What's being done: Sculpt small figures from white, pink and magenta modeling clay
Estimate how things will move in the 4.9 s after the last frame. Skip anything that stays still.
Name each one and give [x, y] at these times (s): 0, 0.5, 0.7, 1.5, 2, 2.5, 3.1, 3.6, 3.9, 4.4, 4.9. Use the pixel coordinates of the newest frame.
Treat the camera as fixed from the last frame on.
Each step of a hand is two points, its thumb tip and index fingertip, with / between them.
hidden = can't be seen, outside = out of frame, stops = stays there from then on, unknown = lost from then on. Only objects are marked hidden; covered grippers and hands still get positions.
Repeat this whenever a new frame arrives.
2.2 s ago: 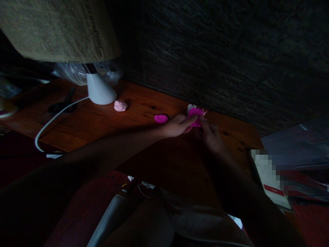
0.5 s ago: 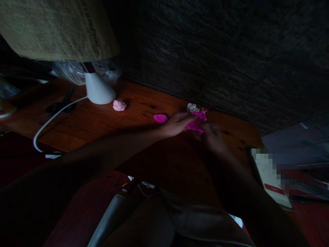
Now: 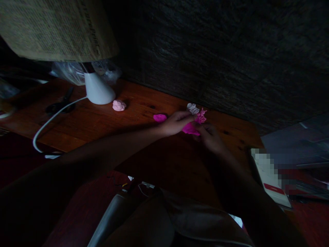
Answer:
left hand: [197, 116]/[195, 123] [197, 117]/[196, 124] [197, 117]/[196, 124] [197, 119]/[192, 127] [196, 115]/[188, 126] [196, 120]/[190, 128] [194, 116]/[191, 126] [195, 120]/[194, 127] [195, 117]/[191, 130] [197, 116]/[191, 126] [195, 115]/[190, 125]
right hand: [191, 122]/[194, 137] [193, 122]/[196, 132] [192, 125]/[196, 134] [192, 124]/[196, 135] [197, 118]/[196, 129] [196, 117]/[195, 131] [196, 117]/[196, 132] [196, 121]/[196, 131] [195, 118]/[197, 129] [197, 116]/[198, 134] [197, 116]/[198, 135]

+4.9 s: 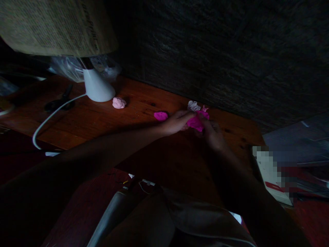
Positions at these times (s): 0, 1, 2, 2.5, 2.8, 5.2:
left hand: [197, 112]/[191, 123] [195, 108]/[194, 116] [193, 107]/[192, 113] [196, 112]/[193, 119] [199, 115]/[194, 123] [198, 117]/[198, 112]
right hand: [199, 114]/[200, 133] [200, 114]/[200, 125] [201, 113]/[200, 120] [202, 111]/[198, 118] [200, 112]/[197, 122] [201, 112]/[199, 126]

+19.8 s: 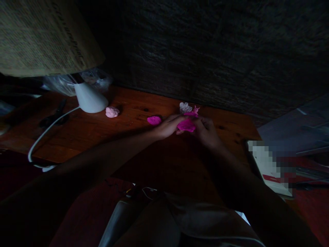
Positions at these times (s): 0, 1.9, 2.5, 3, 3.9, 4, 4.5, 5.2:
large flattened magenta clay piece: [187, 123] [187, 125] [187, 124] [189, 123] [189, 120] [189, 120] [191, 116] [192, 114]
left hand: [188, 115]/[183, 127] [184, 107]/[181, 126] [186, 117]/[183, 129] [189, 120]/[183, 131] [192, 118]/[187, 136] [192, 119]/[186, 134] [191, 115]/[186, 129] [187, 114]/[184, 112]
right hand: [188, 114]/[189, 129] [186, 117]/[188, 132] [190, 111]/[190, 130] [189, 112]/[186, 129] [194, 107]/[186, 125] [193, 107]/[186, 126] [190, 110]/[188, 129] [190, 109]/[190, 128]

